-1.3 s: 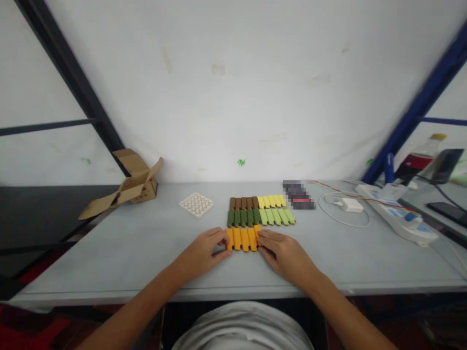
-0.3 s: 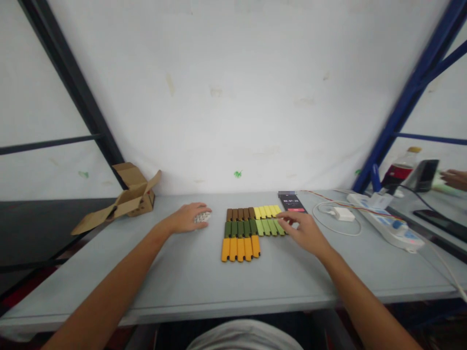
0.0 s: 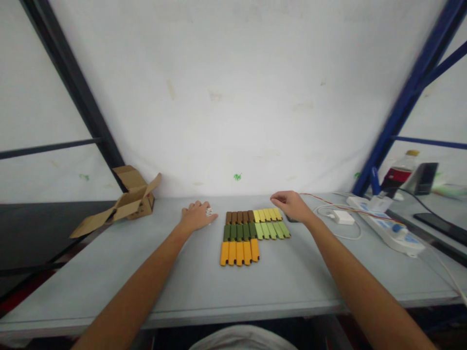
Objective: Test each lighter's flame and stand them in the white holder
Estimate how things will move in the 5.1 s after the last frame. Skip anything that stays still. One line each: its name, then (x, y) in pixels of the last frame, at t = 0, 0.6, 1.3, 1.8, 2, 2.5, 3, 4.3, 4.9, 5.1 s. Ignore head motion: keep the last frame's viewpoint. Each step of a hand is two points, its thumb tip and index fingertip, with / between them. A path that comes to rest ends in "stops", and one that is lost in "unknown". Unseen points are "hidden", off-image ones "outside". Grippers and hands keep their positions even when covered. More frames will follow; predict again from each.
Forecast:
white lighter holder: (209, 214) (209, 219) (205, 220) stops
orange lighter: (255, 250) (255, 250) (262, 257) (266, 201) (270, 197) (270, 199) (273, 209) (266, 216) stops
left hand: (217, 215)/(209, 210) (211, 208)/(209, 206) (202, 201)/(202, 203) (197, 203)/(197, 205) (196, 204)/(196, 206) (193, 201)/(193, 204) (193, 201)/(195, 205) stops
right hand: (273, 200)/(270, 203) (279, 216)/(272, 218) (267, 264)/(257, 262) (266, 200)/(264, 204) (268, 196)/(266, 202) (269, 197)/(267, 200) (270, 198)/(274, 214) (260, 211)/(263, 206) stops

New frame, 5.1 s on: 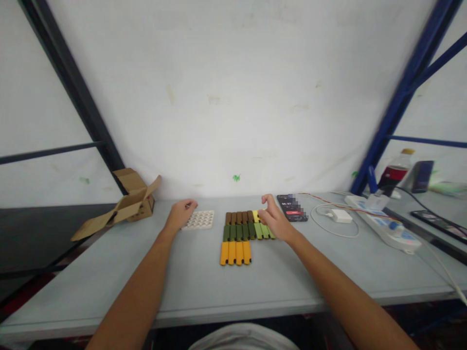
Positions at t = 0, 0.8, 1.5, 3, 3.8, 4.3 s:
orange lighter: (264, 215) (264, 215) (234, 207) (214, 209) stops
orange lighter: (247, 253) (247, 253) (247, 253) (247, 255) (249, 249) (265, 208)
left hand: (197, 203)/(198, 208) (204, 202)/(205, 207) (237, 208)/(238, 206) (214, 214)/(219, 204) (213, 212)/(215, 209) (213, 213)/(214, 210)
right hand: (260, 211)/(261, 206) (262, 207)/(263, 204) (246, 223)/(249, 206) (256, 262)/(245, 265) (250, 253)/(249, 256) (264, 199)/(263, 212)

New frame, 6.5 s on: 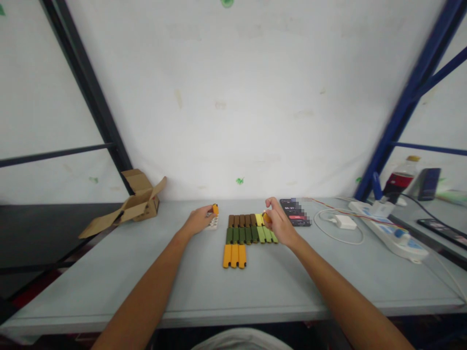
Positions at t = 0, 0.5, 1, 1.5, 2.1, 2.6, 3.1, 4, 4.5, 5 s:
orange lighter: (267, 218) (264, 218) (257, 216) (220, 207) (215, 212) stops
orange lighter: (242, 256) (242, 256) (242, 256) (242, 256) (242, 256) (242, 259) (245, 265) (262, 209) (269, 213) (269, 213)
left hand: (215, 214)/(218, 212) (215, 215)/(218, 212) (227, 209)/(228, 205) (222, 205)/(221, 204) (217, 213)/(214, 213) (218, 215)/(212, 214) (219, 216)/(213, 213) (215, 213)/(213, 215) (214, 210)/(211, 217) (213, 210)/(212, 216)
right hand: (266, 212)/(266, 209) (264, 209)/(264, 211) (255, 221)/(258, 212) (250, 224)/(250, 213) (247, 232)/(245, 236) (251, 261)/(240, 264) (247, 273)/(242, 267) (261, 208)/(259, 212) (265, 206)/(271, 221) (267, 206)/(269, 221)

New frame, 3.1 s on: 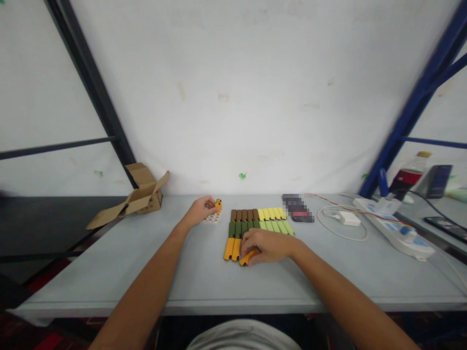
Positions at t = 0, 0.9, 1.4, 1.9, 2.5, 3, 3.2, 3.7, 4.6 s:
orange lighter: (247, 258) (265, 204) (272, 208) (272, 208) (253, 214) (215, 199) (218, 205) (218, 208) (218, 209)
left hand: (221, 209)/(216, 207) (218, 207)/(216, 209) (216, 204)/(214, 211) (216, 204)/(215, 210) (247, 215)/(247, 208) (223, 200)/(219, 197) (222, 207)/(217, 204) (223, 212)/(215, 209) (212, 199)/(210, 201)
right hand: (249, 266)/(244, 260) (264, 202)/(262, 206) (268, 201)/(273, 216) (270, 200)/(271, 216) (256, 212)/(255, 208) (249, 225)/(247, 220) (247, 234)/(243, 235) (244, 249)/(236, 249) (240, 263)/(240, 258)

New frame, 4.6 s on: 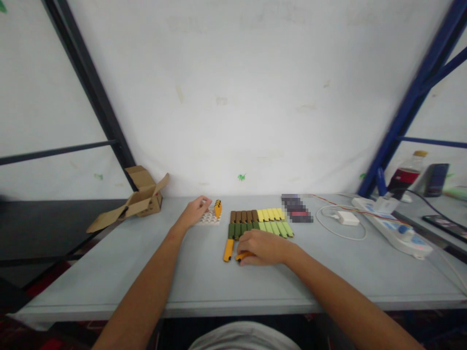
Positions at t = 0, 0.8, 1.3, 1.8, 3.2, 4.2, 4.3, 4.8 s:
orange lighter: (242, 256) (269, 210) (266, 213) (266, 213) (216, 215) stops
orange lighter: (228, 250) (228, 250) (228, 250) (228, 250) (228, 250) (239, 226) (251, 215) (263, 211)
left hand: (211, 201)/(210, 204) (209, 199)/(207, 194) (209, 200)/(209, 195) (209, 198)/(209, 194) (217, 213)/(211, 216) (203, 197)/(204, 208) stops
right hand: (239, 265)/(239, 260) (267, 199)/(271, 215) (263, 206)/(270, 219) (263, 212)/(266, 217) (248, 233)/(238, 225) (242, 229)/(235, 231) (251, 216)/(249, 222) (260, 204)/(266, 219)

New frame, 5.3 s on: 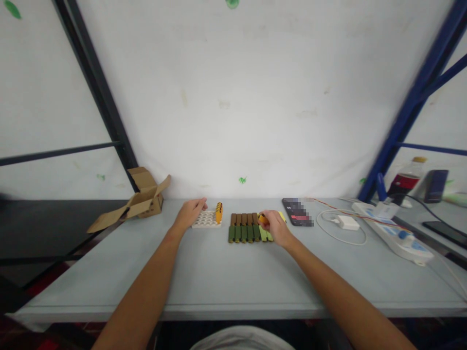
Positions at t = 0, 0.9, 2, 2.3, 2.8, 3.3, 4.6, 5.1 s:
orange lighter: (263, 220) (261, 218) (218, 219) stops
light green lighter: (288, 233) (288, 233) (288, 233) (288, 233) (288, 233) (295, 238) (277, 216) (271, 215)
left hand: (206, 199)/(206, 210) (209, 197)/(209, 207) (220, 219)/(215, 221) (219, 220)/(213, 221) (221, 221)/(213, 222) (213, 203)/(210, 215) (207, 200)/(206, 213) (208, 200)/(206, 213)
right hand: (261, 214)/(262, 225) (260, 211)/(256, 216) (268, 211)/(267, 199) (279, 207)/(274, 200) (297, 234)/(283, 230) (306, 249)/(290, 241) (271, 203)/(274, 217) (271, 204)/(272, 222)

